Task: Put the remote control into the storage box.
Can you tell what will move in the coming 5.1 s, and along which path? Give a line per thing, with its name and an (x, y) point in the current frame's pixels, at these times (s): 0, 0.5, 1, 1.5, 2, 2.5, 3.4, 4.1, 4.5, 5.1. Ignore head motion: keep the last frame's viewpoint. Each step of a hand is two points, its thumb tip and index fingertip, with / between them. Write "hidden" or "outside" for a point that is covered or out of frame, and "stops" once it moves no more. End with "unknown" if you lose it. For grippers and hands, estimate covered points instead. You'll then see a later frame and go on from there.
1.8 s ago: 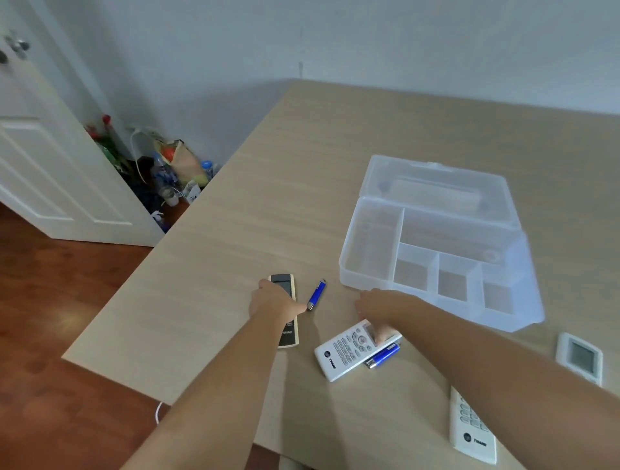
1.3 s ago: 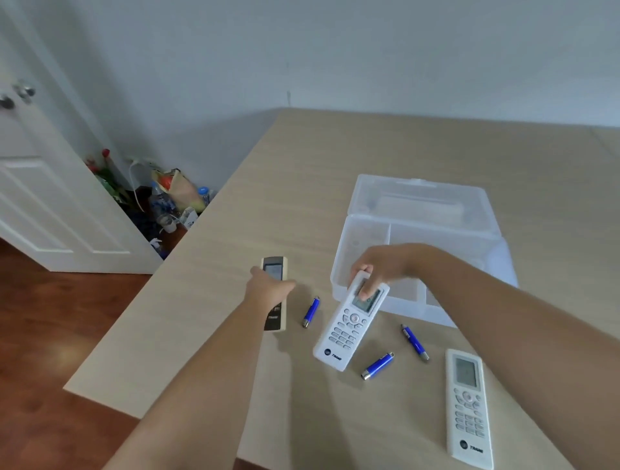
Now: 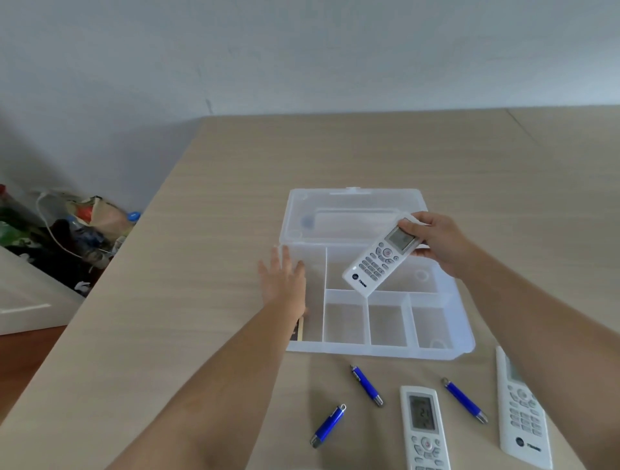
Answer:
white remote control: (385, 255) (381, 264) (358, 272) (369, 282) stops
white remote control: (425, 436) (425, 436) (425, 436) (425, 436) (425, 436) (434, 419) (327, 239) (377, 239) (369, 265) (366, 262)
white remote control: (522, 409) (522, 409) (522, 409) (522, 409) (522, 409) (572, 401) (372, 261) (376, 276) stops
left hand: (305, 307)/(298, 258) (329, 282)/(322, 285) (318, 284)/(325, 286) (356, 259)/(347, 250) (466, 432)/(429, 380) (476, 417)/(450, 353) (346, 237)/(335, 198) (383, 251)/(396, 213) (379, 273)/(397, 250) (373, 270)/(382, 249)
right hand: (398, 224)/(399, 225) (403, 246)/(405, 250) (363, 280)/(386, 271) (430, 241)/(430, 248) (503, 364)/(532, 353) (513, 344)/(544, 324) (400, 251)/(396, 258) (439, 248)/(438, 237) (452, 268)/(451, 274) (452, 264)/(447, 268)

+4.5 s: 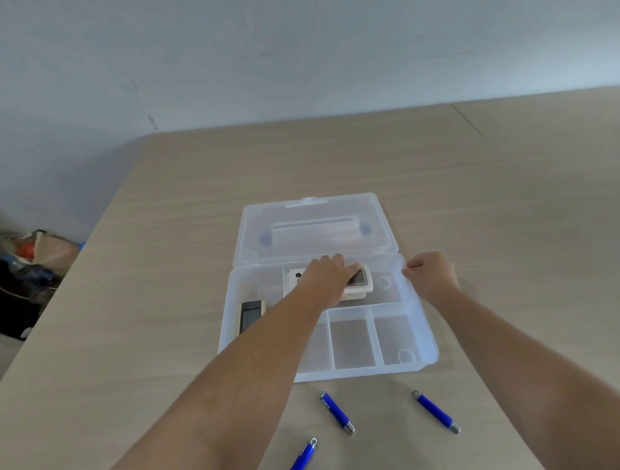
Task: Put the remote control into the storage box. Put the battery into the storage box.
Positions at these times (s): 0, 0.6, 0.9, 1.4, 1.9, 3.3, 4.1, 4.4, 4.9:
blue battery: (208, 422) (208, 422) (208, 422) (208, 422) (209, 410) (354, 318) hidden hidden (409, 344)
blue battery: (303, 456) (303, 456) (303, 456) (303, 456) outside (414, 355) (421, 348) stops
left hand: (341, 288)/(356, 261) (334, 285)/(341, 262) (319, 281)/(329, 258) (178, 330)/(183, 326) (210, 413)/(194, 412) (355, 312)/(354, 288) (404, 326)/(399, 313) (403, 331)/(401, 335) (394, 332)/(395, 338)
right hand: (412, 273)/(412, 279) (411, 269)/(408, 274) (408, 265)/(411, 261) (279, 366)/(264, 380) (309, 464)/(306, 450) (420, 328)/(413, 338) (449, 340)/(436, 328) (447, 350)/(434, 337) (463, 359)/(452, 357)

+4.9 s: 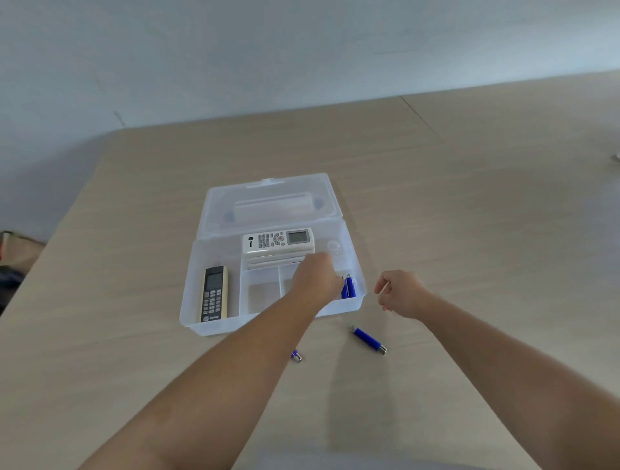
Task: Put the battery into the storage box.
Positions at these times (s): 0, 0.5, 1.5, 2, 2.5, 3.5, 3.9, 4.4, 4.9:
blue battery: (295, 356) (284, 344) (288, 275) (297, 274) (336, 296) (335, 295) (334, 296) (336, 295) (331, 293)
blue battery: (368, 339) (357, 339) (336, 282) (329, 293) (340, 292) stops
left hand: (328, 275)/(329, 280) (292, 341)/(282, 363) (289, 264)/(285, 270) (300, 267)/(296, 273) (330, 276)/(332, 277) (325, 277)/(328, 278) (326, 272)/(328, 276) (326, 280)/(328, 279) (317, 263)/(324, 260)
right hand: (386, 296)/(378, 295) (356, 343)/(365, 342) (338, 279)/(332, 274) (349, 282)/(343, 287) (363, 274)/(357, 264) (362, 273)/(356, 265) (361, 273)/(355, 266) (361, 274)/(356, 266) (357, 258)/(357, 254)

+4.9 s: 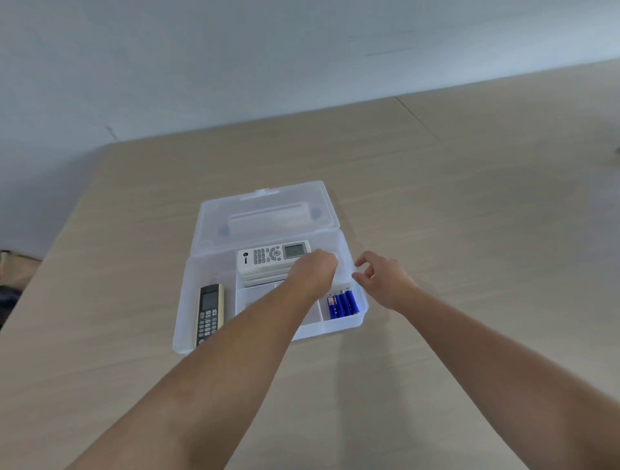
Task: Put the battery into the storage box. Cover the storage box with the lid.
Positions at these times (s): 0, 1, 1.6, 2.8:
clear plastic storage box lid: (264, 217) (262, 209) (250, 204) (266, 291)
left hand: (315, 277)/(322, 273) (192, 199)/(200, 228) (136, 198)/(142, 204) (264, 366)/(248, 308)
right hand: (356, 271)/(356, 266) (335, 200)/(331, 201) (345, 170)/(332, 174) (307, 370)/(296, 306)

